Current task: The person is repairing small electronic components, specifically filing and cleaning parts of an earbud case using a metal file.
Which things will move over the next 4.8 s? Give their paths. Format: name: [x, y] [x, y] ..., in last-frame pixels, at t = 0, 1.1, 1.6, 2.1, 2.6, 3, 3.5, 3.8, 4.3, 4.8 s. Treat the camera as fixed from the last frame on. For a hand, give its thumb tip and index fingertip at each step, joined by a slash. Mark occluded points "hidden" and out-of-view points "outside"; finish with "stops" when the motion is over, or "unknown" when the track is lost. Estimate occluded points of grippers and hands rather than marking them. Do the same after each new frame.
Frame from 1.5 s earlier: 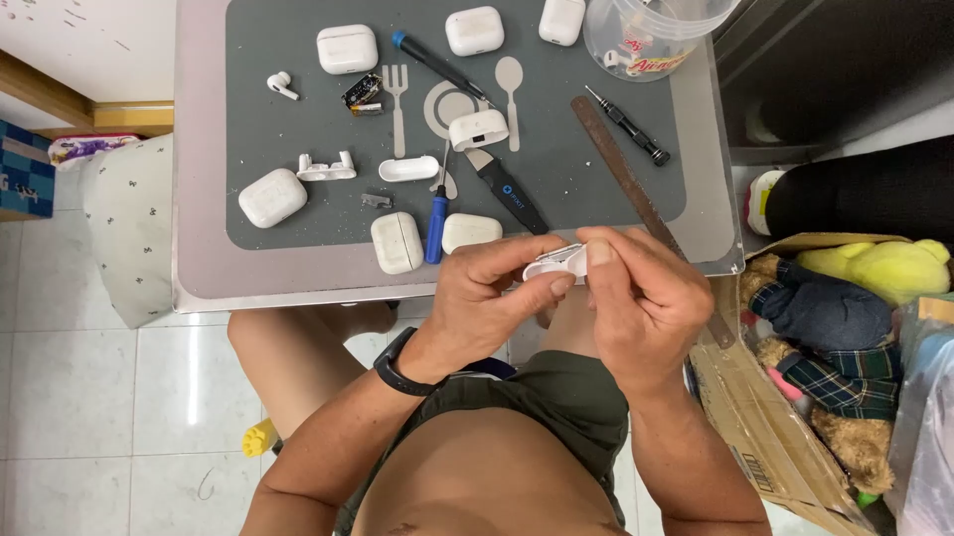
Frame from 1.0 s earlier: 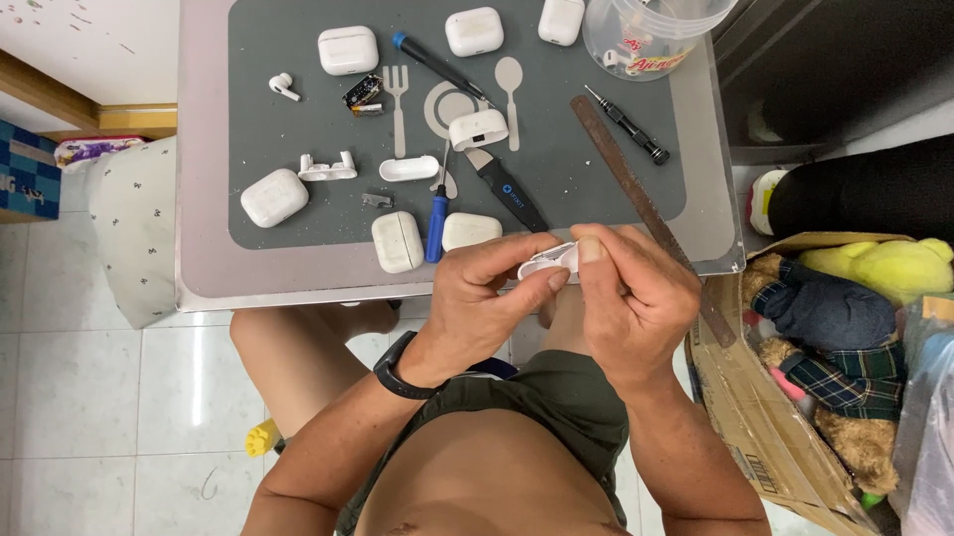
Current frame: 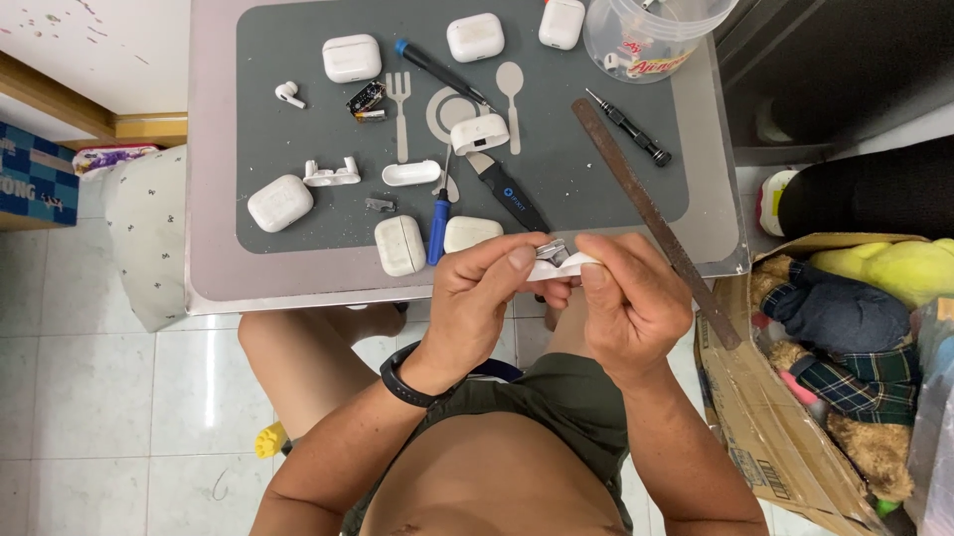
white plastic earbud case lid liner: [563, 268] [582, 293] [562, 288] [517, 306] [540, 307] [549, 305] [572, 331] [579, 342] [570, 322] [572, 324]
small silver hinge piece: [552, 252] hidden [543, 287] [517, 312] [526, 311] [532, 303] [556, 332] [561, 341] [554, 324] [549, 324]
left hand: [527, 255]/[553, 235] [547, 302]/[566, 294] [532, 301]/[547, 292] [504, 313]/[515, 309] [520, 355]/[536, 313] [539, 326]/[549, 281] [550, 339]/[568, 296] [555, 342]/[577, 305] [546, 325]/[561, 296] [537, 317]/[548, 298]
right hand: [594, 253]/[582, 232] [583, 307]/[577, 262] [586, 531]/outside [537, 350]/[529, 299] [541, 322]/[544, 313] [552, 317]/[561, 304] [568, 336]/[578, 332] [579, 341]/[588, 339] [571, 321]/[579, 320] [562, 313]/[568, 308]

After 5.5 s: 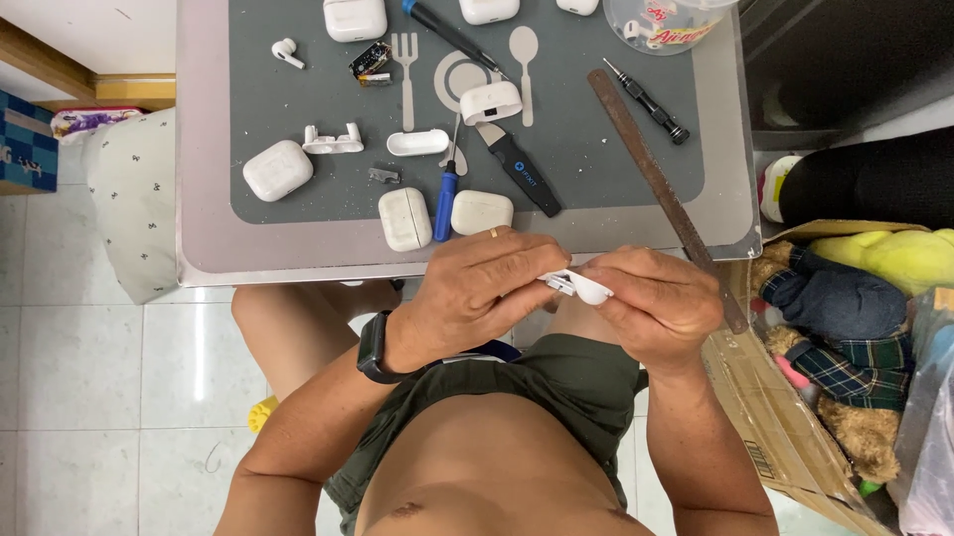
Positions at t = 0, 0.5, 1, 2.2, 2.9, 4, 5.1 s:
white plastic earbud case lid liner: [581, 286] [575, 256] [576, 249] [543, 239] [537, 239] [538, 252] [604, 222]
small silver hinge piece: [559, 283] [560, 259] [561, 254] hidden [544, 243] [545, 234] [516, 208]
left hand: [561, 286]/[570, 258] [560, 273]/[567, 234] [552, 266]/[566, 241] [536, 229]/[555, 245] [529, 231]/[540, 256] [531, 245]/[552, 242] [499, 210]/[514, 198]
right hand: [581, 281]/[584, 275] [579, 268]/[580, 264] [576, 268]/[575, 258] [562, 232]/[554, 212] [565, 226]/[558, 217] [572, 251]/[567, 233] [625, 234]/[631, 218]

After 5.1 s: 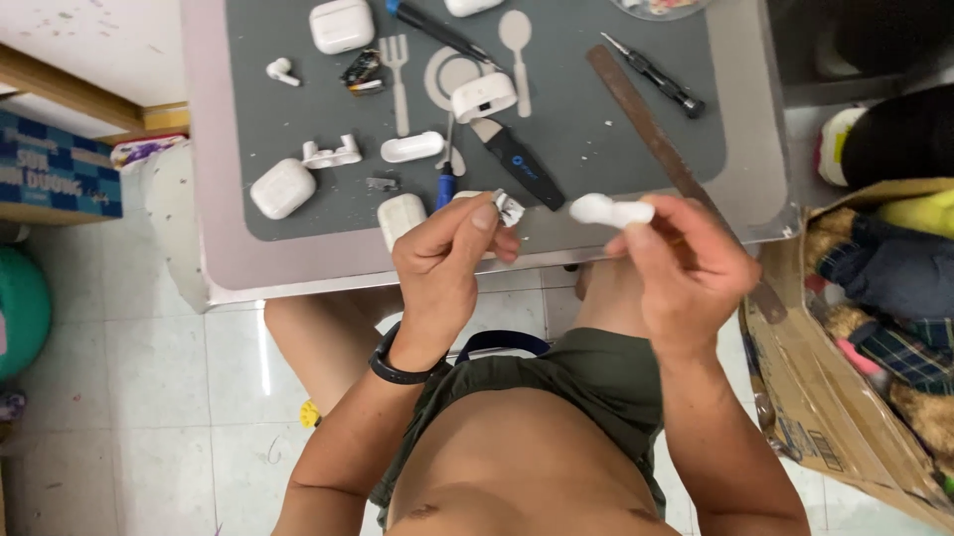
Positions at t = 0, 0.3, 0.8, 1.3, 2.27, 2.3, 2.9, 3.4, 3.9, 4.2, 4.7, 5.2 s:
white plastic earbud case lid liner: [611, 211] [608, 173] [611, 159] stops
small silver hinge piece: [507, 207] [517, 215] [535, 221] [651, 244] [792, 217] [794, 219] [806, 211] [805, 215] [808, 217] stops
long rusty metal file blade: [681, 179] [681, 179] [681, 179] [706, 182] [859, 259] [860, 261] [818, 209] [819, 199] [843, 189] [841, 187] [834, 199] [836, 187]
left hand: [489, 211]/[504, 197] [501, 224]/[511, 203] [525, 236]/[532, 217] [647, 251]/[649, 240] [781, 216]/[789, 209] [780, 215]/[789, 208] [794, 216]/[801, 213] [794, 223]/[800, 216] [798, 226]/[804, 220] [804, 224]/[812, 222] [813, 231]/[823, 228] [806, 227]/[816, 224]
right hand: [630, 224]/[636, 207] [609, 187]/[620, 175] [584, 233]/[595, 212] [700, 251]/[709, 242] [799, 323]/[783, 342] [796, 322]/[793, 324] [772, 304]/[785, 274] [763, 295]/[766, 267] [785, 272]/[804, 245] [775, 281]/[794, 253] [793, 269]/[813, 244] [782, 263]/[798, 240]

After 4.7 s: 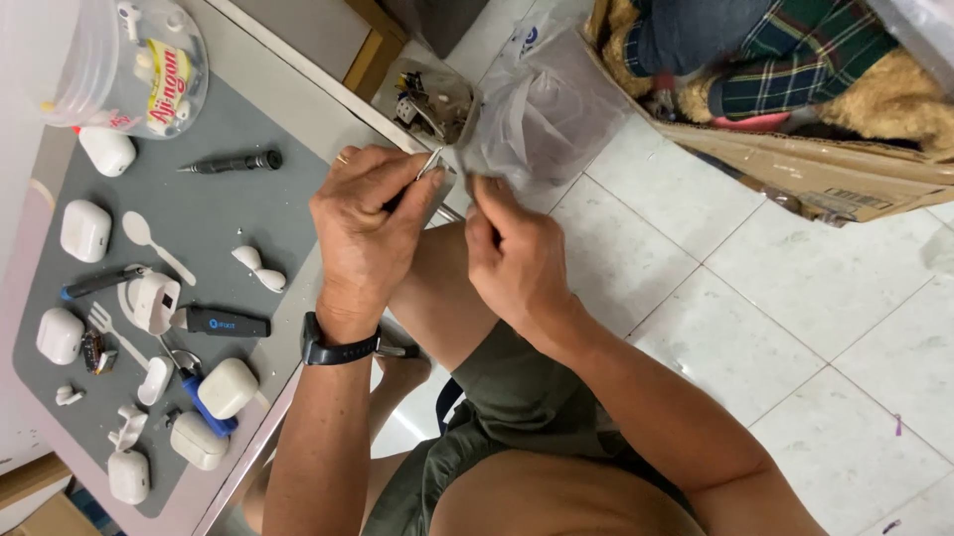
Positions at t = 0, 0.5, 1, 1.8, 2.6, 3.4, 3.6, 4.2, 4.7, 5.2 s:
long rusty metal file blade: [432, 119] [429, 103] [423, 108] [430, 113] [431, 117] [429, 102] [424, 102] [432, 117] [433, 127] [435, 143]
right hand: [475, 205]/[463, 170] [466, 206]/[455, 175] [459, 206]/[454, 178] [455, 204]/[450, 159] [461, 228]/[460, 188] [468, 226]/[463, 186] [463, 214]/[457, 176] [465, 213]/[460, 175] [454, 198]/[451, 165] [448, 185]/[447, 149]

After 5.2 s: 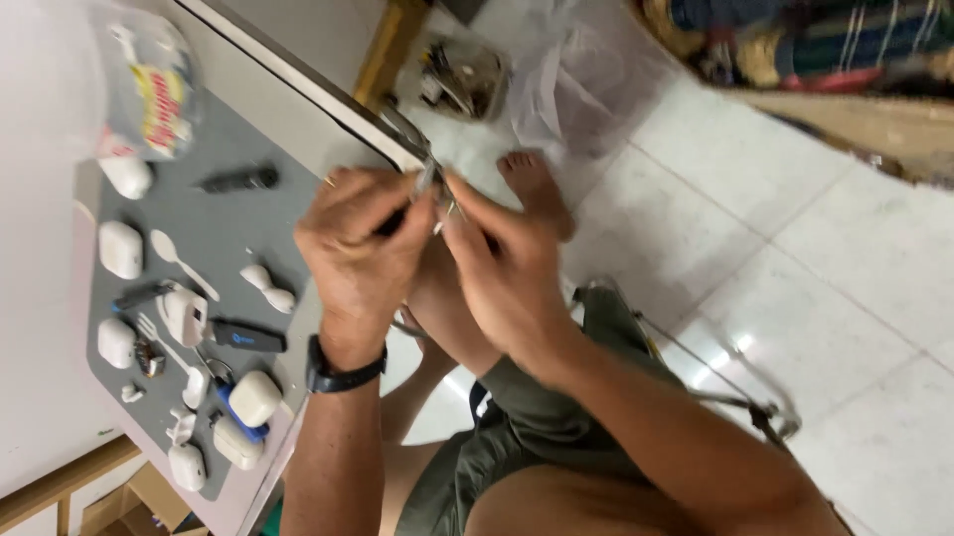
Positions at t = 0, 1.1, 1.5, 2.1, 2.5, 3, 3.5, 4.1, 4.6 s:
long rusty metal file blade: [425, 156] [487, 152] [443, 152] [427, 145] [414, 122] [419, 126] [430, 141] [412, 110] [412, 124]
right hand: [443, 202]/[442, 159] [508, 234]/[506, 186] [484, 249]/[472, 204] [464, 233]/[455, 194] [460, 231]/[454, 193] [451, 210]/[451, 177] [454, 212]/[453, 174] [448, 203]/[456, 168] [442, 199]/[446, 166]

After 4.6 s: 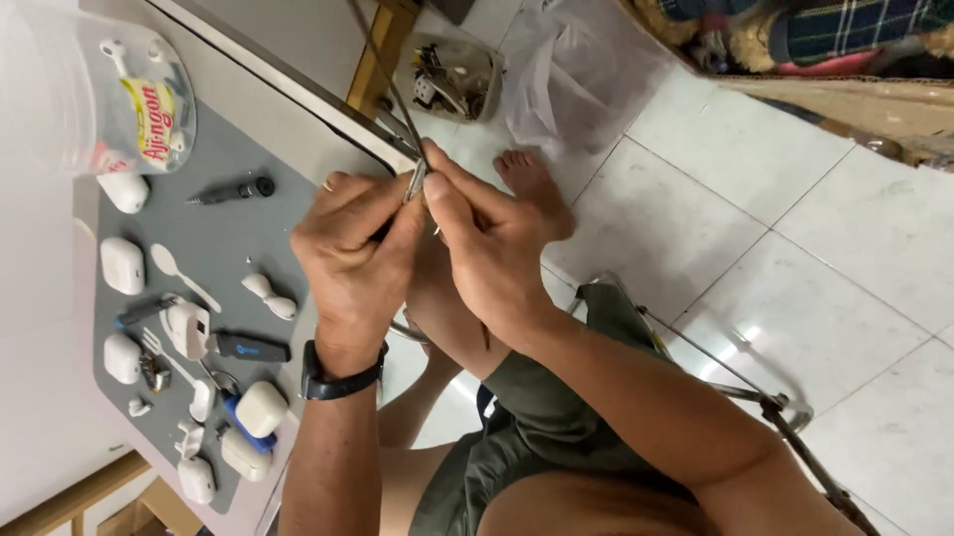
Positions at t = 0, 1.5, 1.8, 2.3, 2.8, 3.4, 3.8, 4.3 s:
long rusty metal file blade: [410, 125] hidden [453, 150] [452, 162] [437, 154] [436, 162] [425, 143] [544, 140]
right hand: [442, 200]/[445, 166] [535, 220]/[540, 181] [493, 251]/[485, 205] [492, 247]/[475, 208] [482, 241]/[467, 202] [473, 237]/[464, 204] [507, 289]/[501, 267] [544, 214]/[548, 162]

